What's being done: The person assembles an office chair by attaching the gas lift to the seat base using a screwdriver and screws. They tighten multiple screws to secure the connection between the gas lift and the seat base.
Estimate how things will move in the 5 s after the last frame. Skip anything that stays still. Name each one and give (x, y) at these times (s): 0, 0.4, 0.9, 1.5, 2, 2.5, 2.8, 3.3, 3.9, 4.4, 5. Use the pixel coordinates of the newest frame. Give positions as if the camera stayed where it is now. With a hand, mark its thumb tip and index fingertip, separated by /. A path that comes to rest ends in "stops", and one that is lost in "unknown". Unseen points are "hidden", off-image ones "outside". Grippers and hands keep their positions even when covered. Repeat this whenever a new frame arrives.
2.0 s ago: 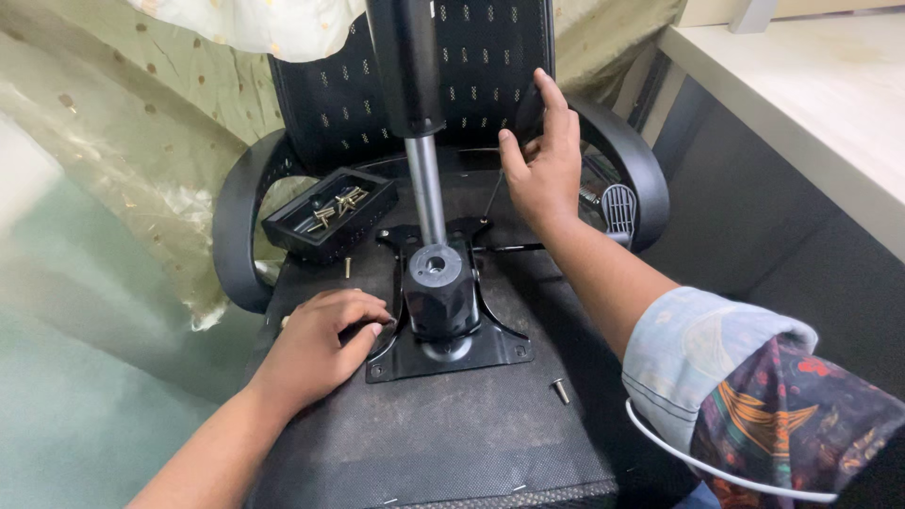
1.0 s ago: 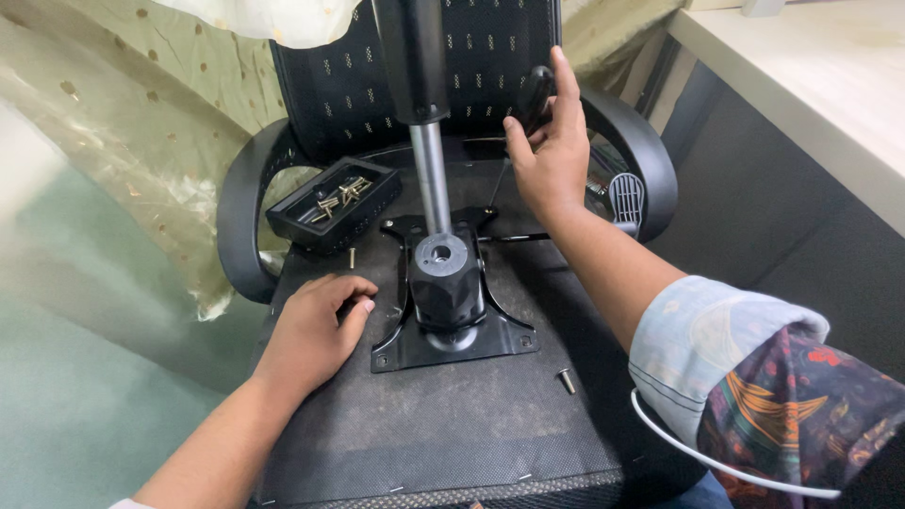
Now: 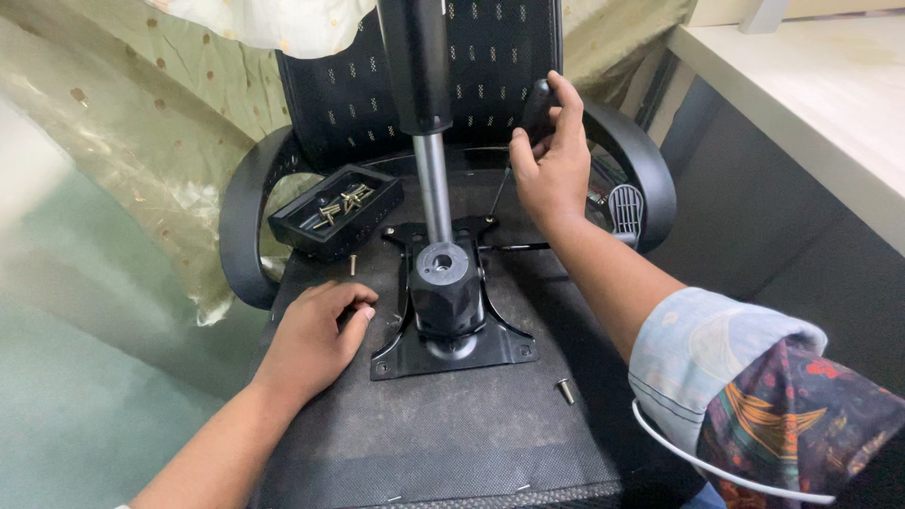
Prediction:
black-handled screwdriver: (522, 129) (518, 132) (523, 128) (529, 109) (536, 102) stops
left hand: (369, 313)/(369, 300) (367, 316)/(367, 302) (368, 325)/(371, 306) (365, 310)/(374, 294) (365, 300)/(373, 284) (366, 300)/(374, 283) (368, 298)/(375, 282) (366, 299)/(375, 289) stops
right hand: (519, 134)/(558, 72) (504, 136)/(546, 77) (513, 125)/(554, 67) (515, 114)/(559, 58) (527, 104)/(576, 39) (516, 98)/(568, 32) (524, 99)/(573, 41) (536, 101)/(577, 36) (528, 103)/(573, 45) (518, 104)/(566, 44) (525, 107)/(567, 42)

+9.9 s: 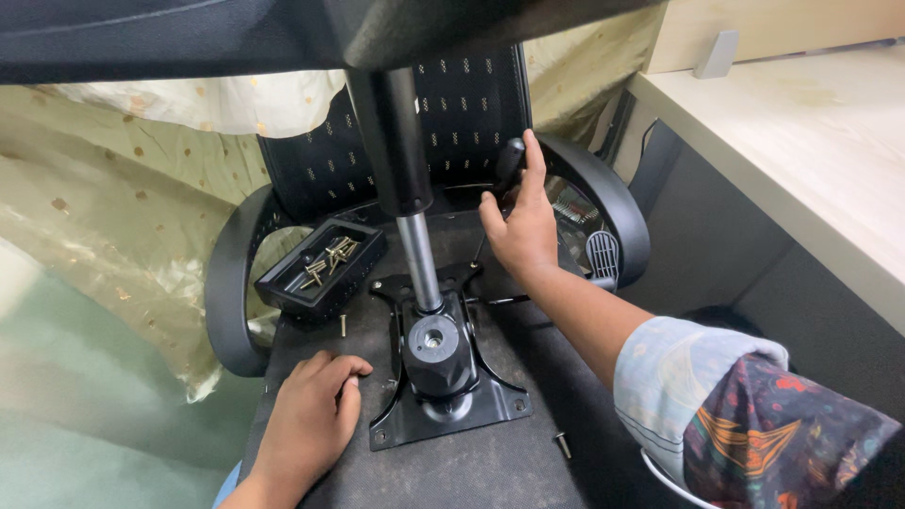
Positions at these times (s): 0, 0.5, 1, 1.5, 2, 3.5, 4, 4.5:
right hand: (487, 197)/(537, 131) (486, 196)/(547, 131) (483, 194)/(543, 128) (490, 202)/(540, 132) (479, 198)/(528, 134) (484, 197)/(530, 132) (492, 196)/(538, 129) (472, 212)/(513, 137)

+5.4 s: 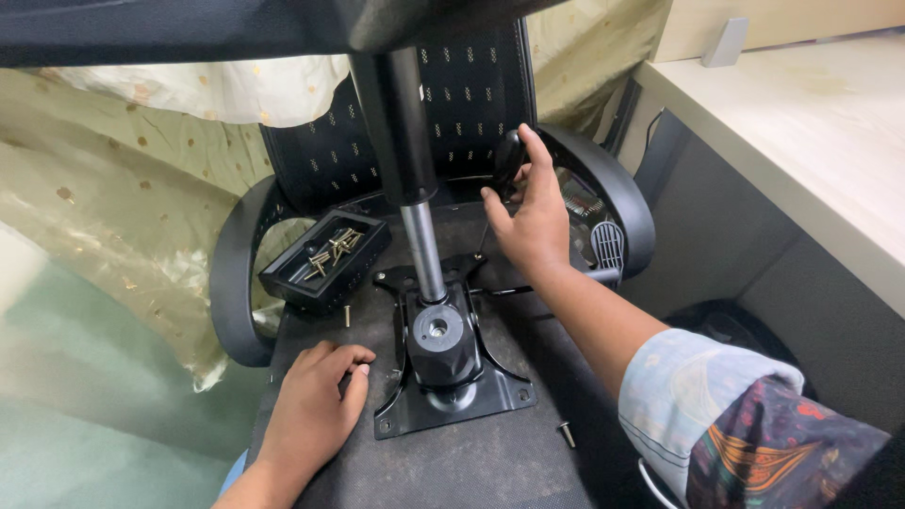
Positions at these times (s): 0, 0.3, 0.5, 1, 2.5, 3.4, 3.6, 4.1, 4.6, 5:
right hand: (487, 196)/(529, 126) (498, 194)/(548, 123) (495, 196)/(541, 123) (492, 199)/(538, 125) (496, 189)/(527, 130) (502, 190)/(535, 130) (495, 191)/(528, 131) (501, 188)/(543, 128) (496, 189)/(533, 127) (493, 190)/(529, 129)

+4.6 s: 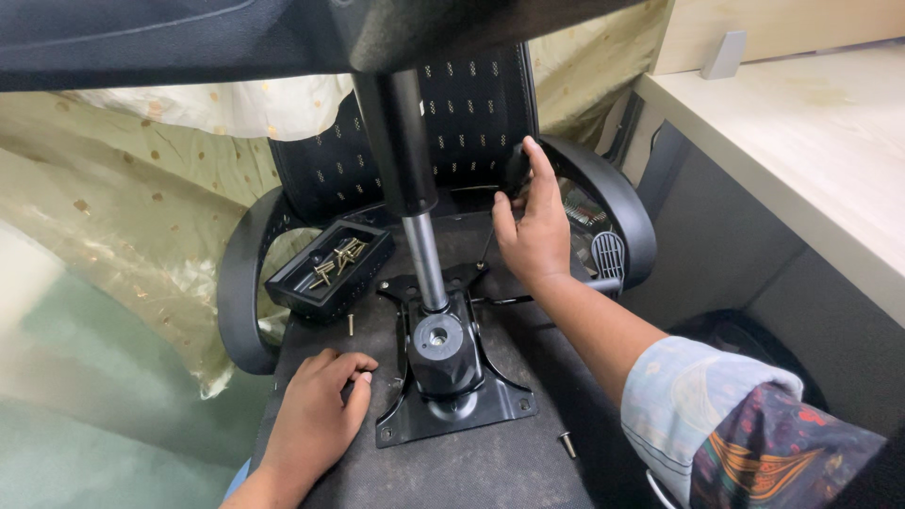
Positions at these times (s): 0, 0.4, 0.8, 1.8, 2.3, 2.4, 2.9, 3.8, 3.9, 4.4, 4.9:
left hand: (366, 380)/(370, 368) (367, 380)/(371, 368) (363, 381)/(369, 369) (358, 380)/(366, 365) (358, 367)/(368, 350) (375, 364)/(384, 344) (379, 365)/(392, 351) (370, 363)/(391, 347) stops
right hand: (498, 198)/(533, 138) (495, 199)/(529, 140) (497, 201)/(536, 139) (502, 195)/(547, 137) (497, 193)/(542, 135) (495, 194)/(541, 136) (503, 193)/(554, 137) (495, 195)/(542, 132) stops

